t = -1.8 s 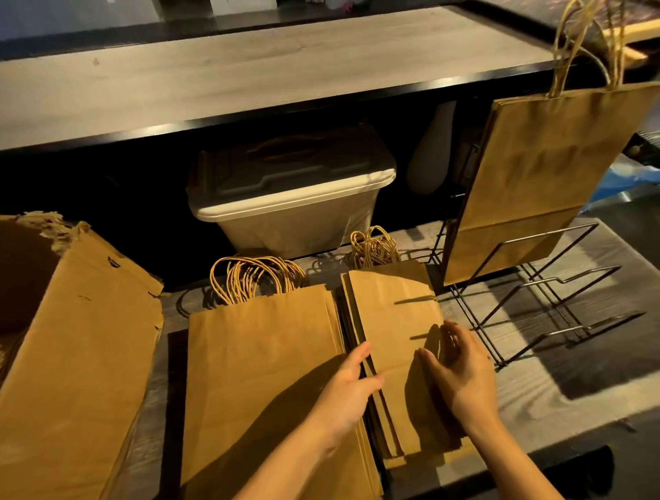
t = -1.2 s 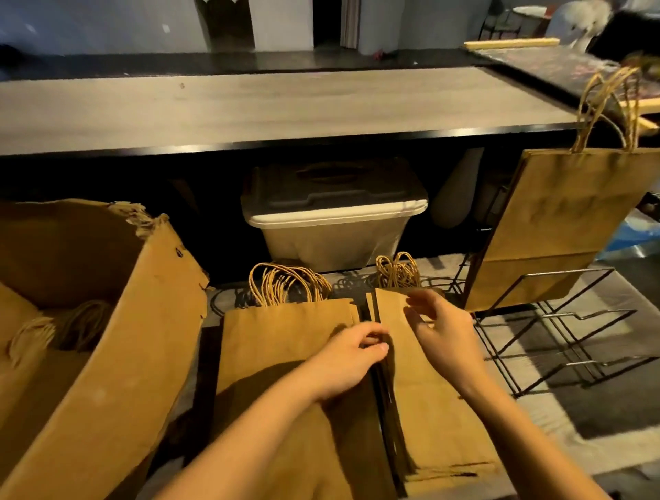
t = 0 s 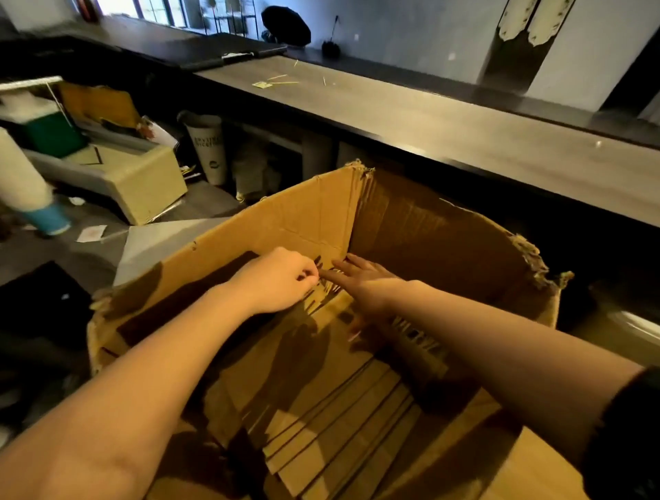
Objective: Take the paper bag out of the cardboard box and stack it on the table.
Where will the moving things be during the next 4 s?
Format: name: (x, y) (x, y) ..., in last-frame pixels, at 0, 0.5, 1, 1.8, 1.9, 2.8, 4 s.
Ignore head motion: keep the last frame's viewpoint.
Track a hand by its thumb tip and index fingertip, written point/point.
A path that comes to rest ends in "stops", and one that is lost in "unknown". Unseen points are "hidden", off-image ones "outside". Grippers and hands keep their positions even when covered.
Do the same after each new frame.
small brown paper bags: (294, 366) (289, 365) (309, 360) (405, 331) (436, 340) outside outside
left hand: (320, 276)/(323, 279) (328, 304)/(326, 297) (329, 320)/(331, 290) (402, 231)/(374, 250) (429, 224)/(394, 244) outside (625, 489)/(563, 456)
right hand: (346, 331)/(317, 268) (354, 364)/(315, 303) (356, 334)/(346, 298) (472, 253)/(430, 228) (575, 257)/(478, 232) outside outside

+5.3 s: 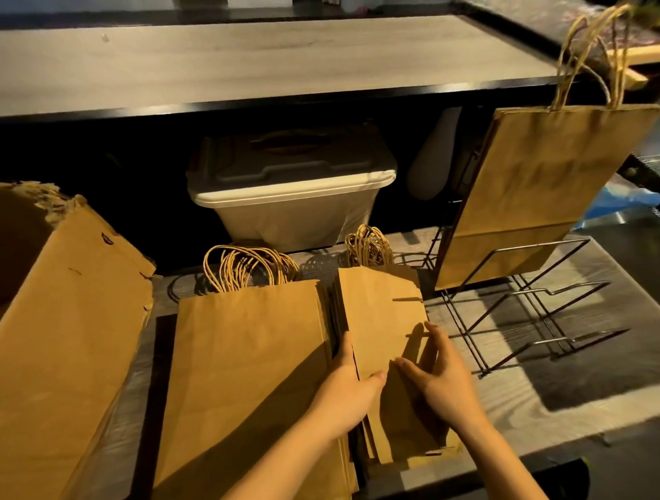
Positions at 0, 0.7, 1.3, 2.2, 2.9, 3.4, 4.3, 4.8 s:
small brown paper bags: (392, 356) (171, 421) stops
left hand: (384, 365)/(347, 321) (222, 253)/(235, 255) outside outside outside outside outside outside
right hand: (396, 358)/(419, 317) (254, 254)/(252, 247) outside outside outside outside outside (15, 207)/(37, 195)

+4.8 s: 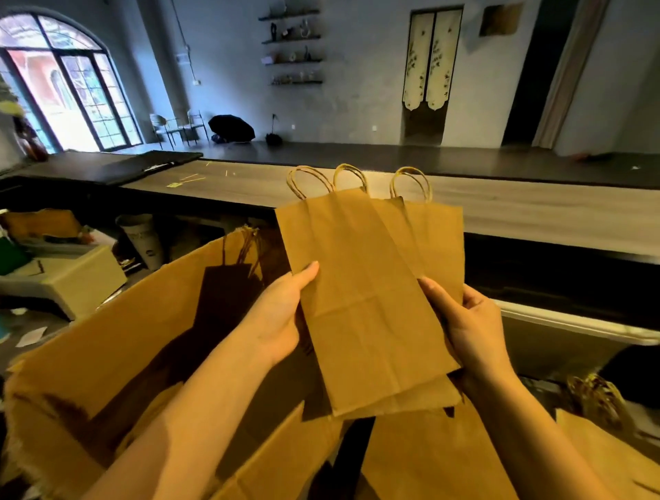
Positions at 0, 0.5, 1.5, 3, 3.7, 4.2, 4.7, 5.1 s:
small brown paper bags: (371, 304) (531, 384) outside outside stops
small brown paper bags: hidden hidden hidden hidden (251, 429) (251, 429) (251, 429) (238, 435)
left hand: (321, 260)/(332, 259) (472, 332)/(470, 317) (535, 448)/(544, 441) outside/(571, 447) (362, 266)/(366, 253) (232, 312)/(237, 312) (246, 320)/(246, 320) (241, 334)/(244, 330)
right hand: (422, 279)/(422, 274) (618, 376)/(632, 373) outside (637, 490)/outside (357, 268)/(360, 254) (250, 344)/(232, 308) (301, 422)/(243, 380) (266, 382)/(229, 369)

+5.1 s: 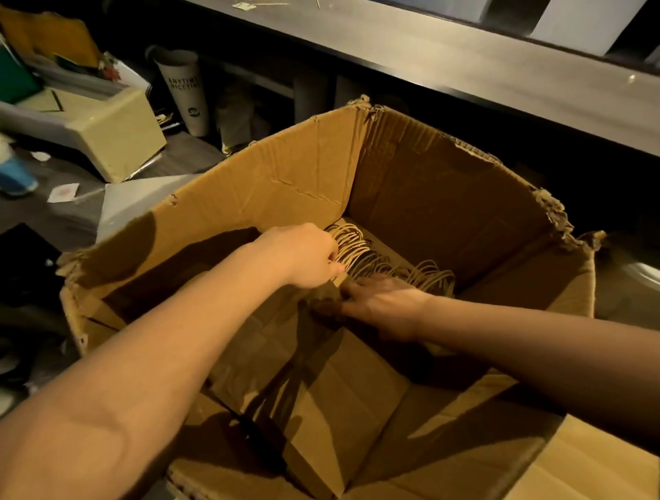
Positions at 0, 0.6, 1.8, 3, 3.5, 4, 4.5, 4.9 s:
small brown paper bags: (289, 340) (320, 340) (541, 245) (631, 499) outside outside outside outside
left hand: (347, 263)/(340, 254) (381, 286)/(348, 304) outside/(626, 180) outside (657, 467)/outside outside outside outside
right hand: (360, 320)/(315, 296) (369, 291)/(367, 287) outside outside outside outside outside outside

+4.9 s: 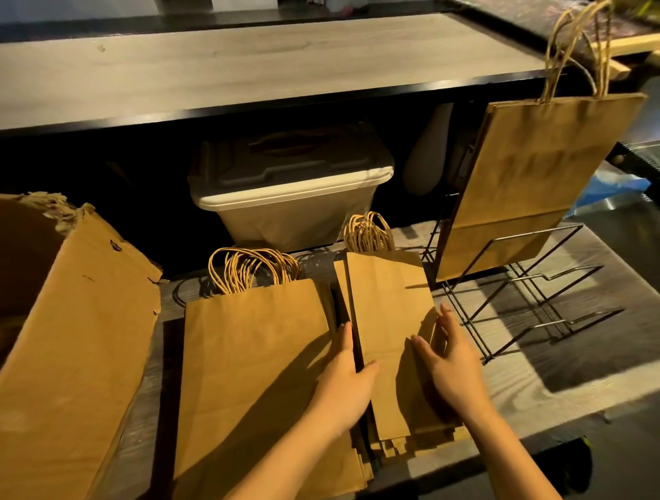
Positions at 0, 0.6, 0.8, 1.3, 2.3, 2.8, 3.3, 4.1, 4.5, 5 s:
small brown paper bags: hidden hidden outside outside outside outside outside outside (170, 177) (340, 313)
left hand: (380, 354)/(349, 310) (356, 338)/(343, 302) (297, 303)/(292, 274) outside outside outside outside unknown
right hand: (412, 337)/(438, 298) (359, 313)/(367, 269) (283, 283)/(281, 244) outside (57, 437)/outside (48, 429)/outside outside outside (244, 128)/outside (394, 315)/(385, 286)

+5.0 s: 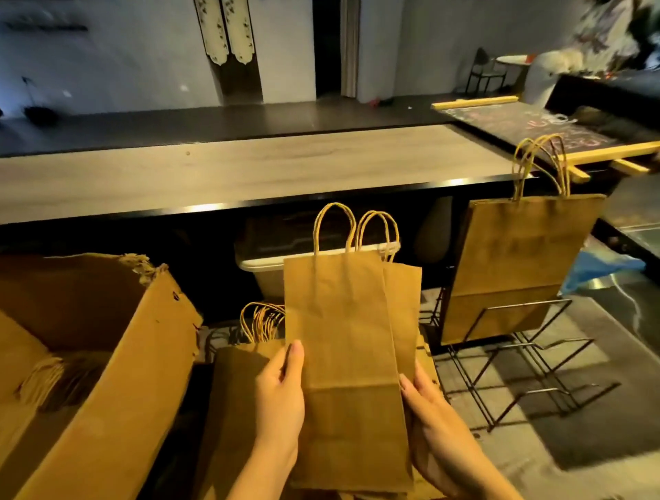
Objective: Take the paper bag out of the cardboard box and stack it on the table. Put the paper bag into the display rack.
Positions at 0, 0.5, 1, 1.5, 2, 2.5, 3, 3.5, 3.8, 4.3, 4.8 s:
small brown paper bags: (349, 366) (357, 401) (373, 405) (399, 388) (402, 398) stops
large brown paper bag: (237, 412) (237, 412) (237, 412) (237, 412) (237, 412) (237, 412) (255, 443) (268, 438) (280, 408) (467, 248) (542, 218)
left hand: (297, 339)/(305, 330) (317, 379)/(306, 360) (336, 388)/(338, 365) (377, 390)/(366, 358) (350, 415)/(344, 383) (235, 435)/(206, 417) (219, 452)/(196, 415) (225, 432)/(227, 394) (212, 426)/(216, 393) (407, 300)/(409, 278) (473, 247)/(462, 215)
right hand: (392, 370)/(388, 345) (431, 383)/(439, 373) (407, 382)/(413, 373) (398, 400)/(435, 352) (402, 416)/(414, 368) (301, 457)/(320, 405) (277, 474)/(308, 413) (298, 437)/(314, 396) (357, 395)/(351, 358) (511, 272)/(520, 237) (561, 245)/(593, 215)

